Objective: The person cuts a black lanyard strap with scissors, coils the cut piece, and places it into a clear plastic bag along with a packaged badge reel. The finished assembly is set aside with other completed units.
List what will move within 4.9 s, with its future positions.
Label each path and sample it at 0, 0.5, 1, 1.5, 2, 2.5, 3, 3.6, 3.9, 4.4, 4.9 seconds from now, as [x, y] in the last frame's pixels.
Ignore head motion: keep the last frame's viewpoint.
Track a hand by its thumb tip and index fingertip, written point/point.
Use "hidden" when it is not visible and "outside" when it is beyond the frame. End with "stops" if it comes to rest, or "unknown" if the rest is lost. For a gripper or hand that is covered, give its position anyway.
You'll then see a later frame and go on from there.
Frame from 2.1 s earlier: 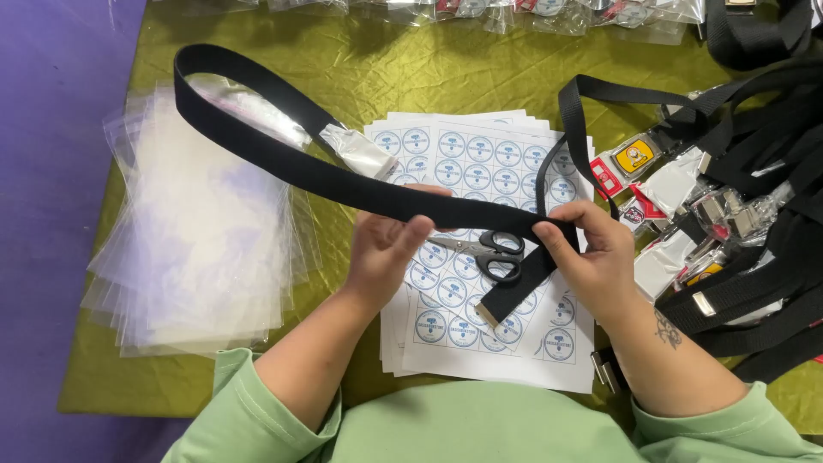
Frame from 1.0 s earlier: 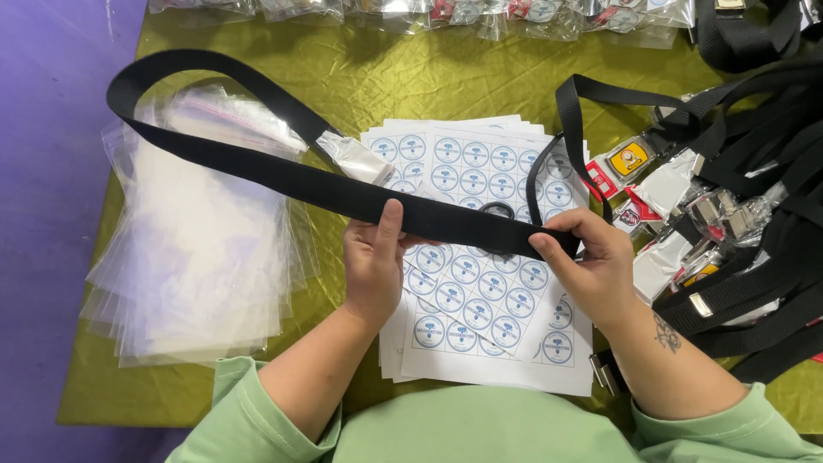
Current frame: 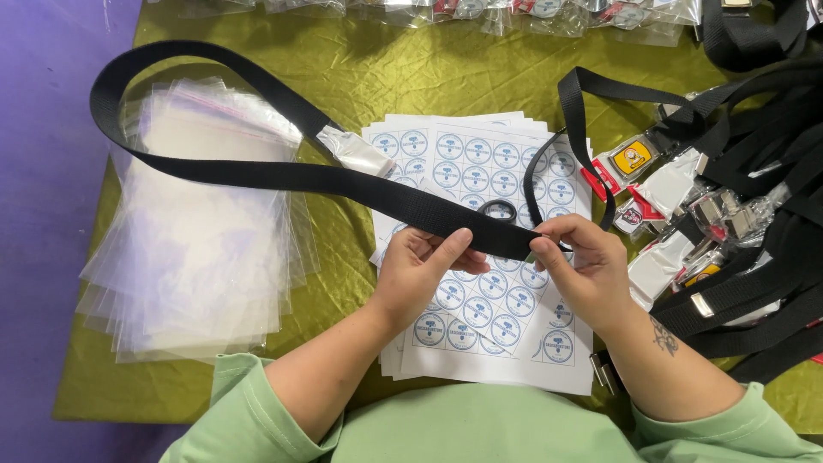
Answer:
black webbing belt with wrapped buckle: [174, 167] [165, 166] [168, 166] [171, 162] [181, 158] [186, 151] [201, 147] [201, 145] [200, 144] [195, 144] [194, 148]
black-handled scissors: [484, 217] [484, 217] [491, 233] [506, 222] [535, 214] [517, 240] [506, 245] [504, 251] [506, 251] [507, 247] [525, 235]
left hand: [472, 233]/[479, 247] [479, 240]/[482, 249] [435, 222]/[450, 242] [434, 222]/[426, 192] [444, 226]/[423, 201] [432, 222]/[433, 205] [433, 232]/[437, 211] [435, 236]/[443, 217] [436, 234]/[443, 212] [435, 233]/[440, 211] [463, 235]/[464, 223]
right hand: [536, 239]/[533, 234] [523, 245]/[508, 242] [505, 246]/[505, 226] [516, 244]/[519, 227] [525, 253]/[520, 238] [505, 280]/[519, 252] [512, 272]/[531, 246] [512, 274]/[526, 254] [512, 274]/[526, 255] [517, 269]/[528, 257] [509, 266]/[515, 255]

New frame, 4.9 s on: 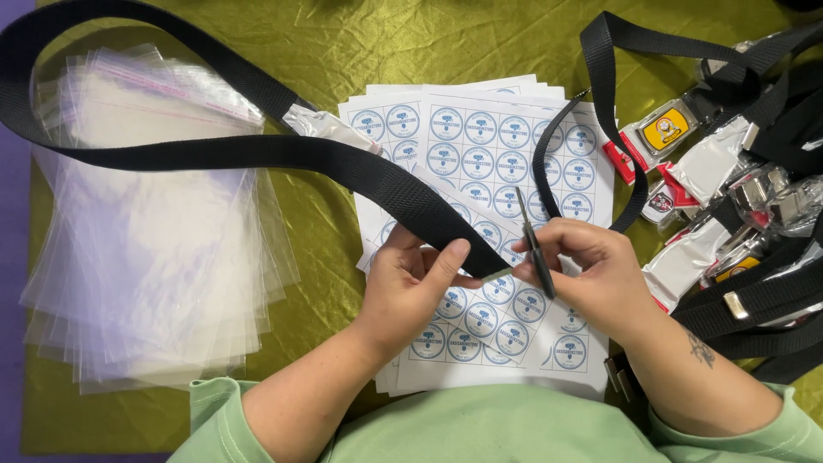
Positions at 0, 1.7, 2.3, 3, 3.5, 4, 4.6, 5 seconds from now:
black webbing belt with wrapped buckle: [109, 158] [126, 160] [157, 221] [166, 216] [189, 215] [199, 211] stops
black-handled scissors: [535, 250] [560, 227] [640, 175] [521, 254] [514, 254] [509, 252] [518, 249] [517, 238]
left hand: [460, 245]/[461, 227] [535, 346]/[490, 323] [447, 219]/[446, 227] [444, 228]/[441, 215] [470, 232]/[462, 199] [472, 237]/[462, 201] stops
right hand: [513, 272]/[521, 259] [535, 253]/[541, 246] [601, 185]/[601, 200] [502, 262]/[524, 251] [493, 278]/[525, 250] [509, 272]/[524, 252] [514, 261]/[530, 253] [512, 257]/[548, 234]

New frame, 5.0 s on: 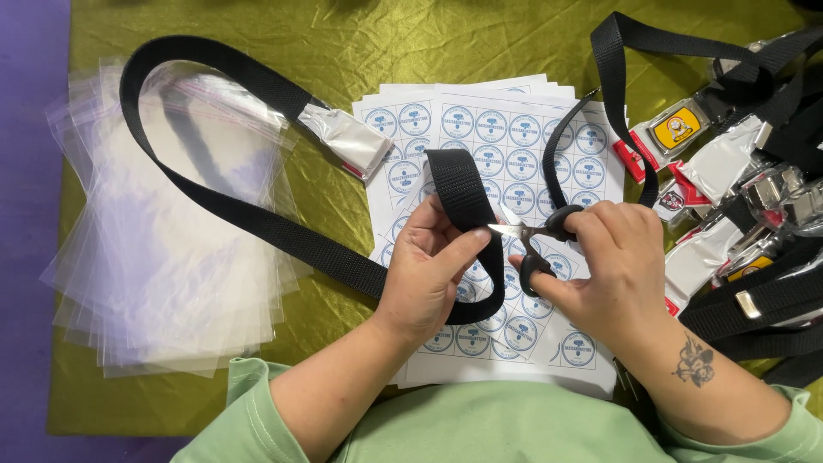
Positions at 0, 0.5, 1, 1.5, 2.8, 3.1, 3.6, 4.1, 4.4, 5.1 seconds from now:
black webbing belt with wrapped buckle: [225, 207] [225, 205] [214, 209] [227, 201] [240, 207] [244, 209] stops
black-handled scissors: [531, 237] [536, 239] [533, 244] [519, 253] [537, 255] [528, 255] [534, 258] [531, 254] [534, 251] [559, 252]
left hand: [487, 234]/[477, 205] [488, 232]/[479, 203] [470, 219]/[458, 193] [472, 221]/[458, 186] [464, 221]/[461, 201] [472, 226]/[470, 208] [470, 227]/[468, 212] [484, 229]/[479, 206] [498, 242]/[494, 223] [489, 234]/[486, 213]
right hand: [526, 255]/[563, 233] [533, 248]/[559, 243] [512, 272]/[541, 250] [505, 279]/[534, 261] [515, 277]/[546, 262] [512, 276]/[545, 261] [517, 272]/[552, 270] [515, 274]/[547, 261] [517, 272]/[555, 255] [527, 263]/[544, 262]

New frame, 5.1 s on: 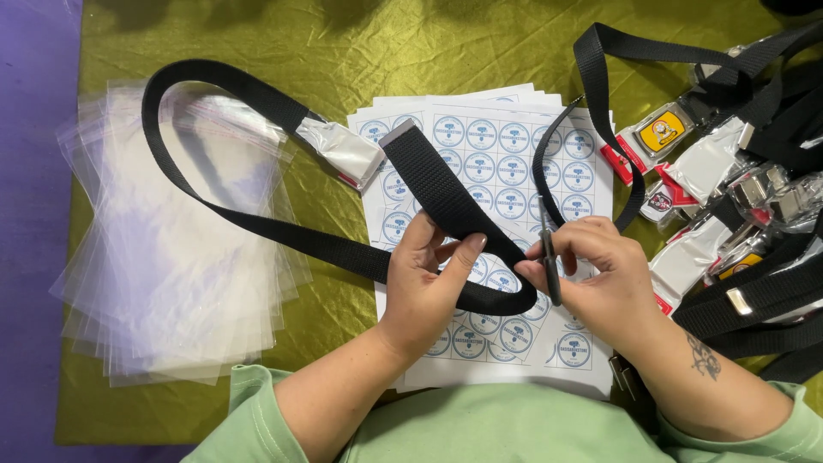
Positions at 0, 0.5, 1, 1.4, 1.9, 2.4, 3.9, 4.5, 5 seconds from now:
black webbing belt with wrapped buckle: [244, 221] [264, 242] [251, 256] [259, 280] [260, 252] [290, 218] [366, 164] [384, 168] [383, 176]
black-handled scissors: [549, 253] [597, 219] [718, 183] [725, 186] [669, 205] [637, 208] [542, 239] [541, 245] [548, 244]
left hand: [480, 237]/[476, 217] [518, 277]/[510, 210] [500, 255]/[502, 218] [480, 236]/[480, 199] [496, 253]/[506, 227] [535, 295]/[519, 269] [464, 235]/[458, 220] [478, 247]/[467, 237] [466, 242]/[455, 215]
right hand: [519, 264]/[535, 264] [556, 246]/[554, 238] [656, 178]/[656, 203] [664, 174]/[682, 187] [594, 211]/[599, 203] [578, 214]/[592, 208] [530, 259]/[561, 229] [549, 251]/[575, 240] [563, 259]/[565, 241]

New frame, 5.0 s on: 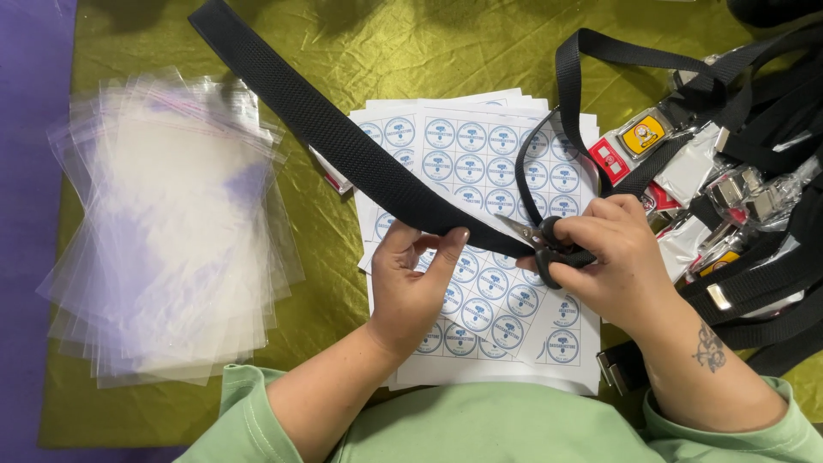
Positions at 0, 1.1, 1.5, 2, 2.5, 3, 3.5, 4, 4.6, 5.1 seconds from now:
black webbing belt with wrapped buckle: [379, 176] [406, 185] [394, 202] [417, 204] [441, 216] [513, 284] [531, 306] [546, 300] [565, 327] [553, 314]
black-handled scissors: [540, 243] [540, 254] [552, 231] [561, 240] [561, 249] [561, 244] [542, 255] [567, 211] [552, 241] [569, 228]
left hand: [461, 239]/[451, 213] [462, 245]/[461, 223] [424, 220]/[413, 203] [454, 235]/[443, 222] [431, 223]/[424, 216] [493, 253]/[483, 245] [444, 221]/[436, 223] [491, 248]/[477, 231] [433, 212]/[432, 201] [483, 238]/[471, 225]
right hand: [554, 258]/[557, 240] [531, 265]/[548, 250] [542, 246]/[562, 237] [529, 262]/[549, 233] [532, 276]/[537, 264] [520, 275]/[523, 249] [524, 277]/[528, 268] [540, 226]/[550, 205] [530, 257]/[533, 240] [531, 245]/[538, 206]

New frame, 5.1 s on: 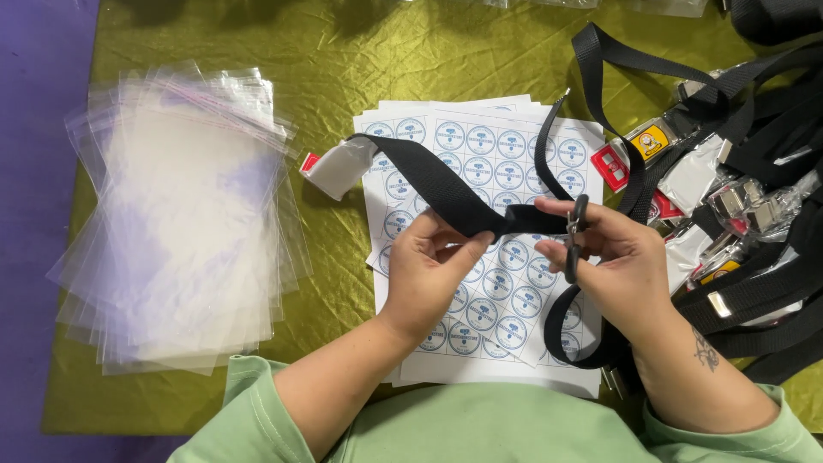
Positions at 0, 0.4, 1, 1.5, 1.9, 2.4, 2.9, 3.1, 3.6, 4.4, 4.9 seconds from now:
black webbing belt with wrapped buckle: [556, 315] [553, 319] [558, 319] [560, 317] [559, 315] [556, 314] [558, 309] [559, 310] [566, 292] [586, 266] [557, 268]
black-handled scissors: [574, 231] [545, 260] [547, 252] [533, 251] [560, 232] [558, 233] [562, 190] [561, 188] [556, 162] [506, 139] [506, 139]
left hand: [489, 239]/[478, 226] [466, 213]/[465, 189] [391, 181]/[395, 149] [401, 183]/[394, 150] [425, 195]/[407, 158] [449, 210]/[407, 150] [441, 224]/[424, 162] [408, 208]/[421, 167] [397, 173]/[362, 132] [431, 229]/[453, 236] [445, 248]/[484, 221]
right hand: [536, 247]/[544, 209] [521, 279]/[522, 261] [527, 270]/[529, 258] [530, 272]/[538, 266] [526, 253]/[532, 215] [528, 254]/[545, 188] [551, 225]/[569, 197] [550, 218]/[582, 194] [560, 194]/[587, 166] [546, 178]/[569, 146] [596, 220]/[588, 218]

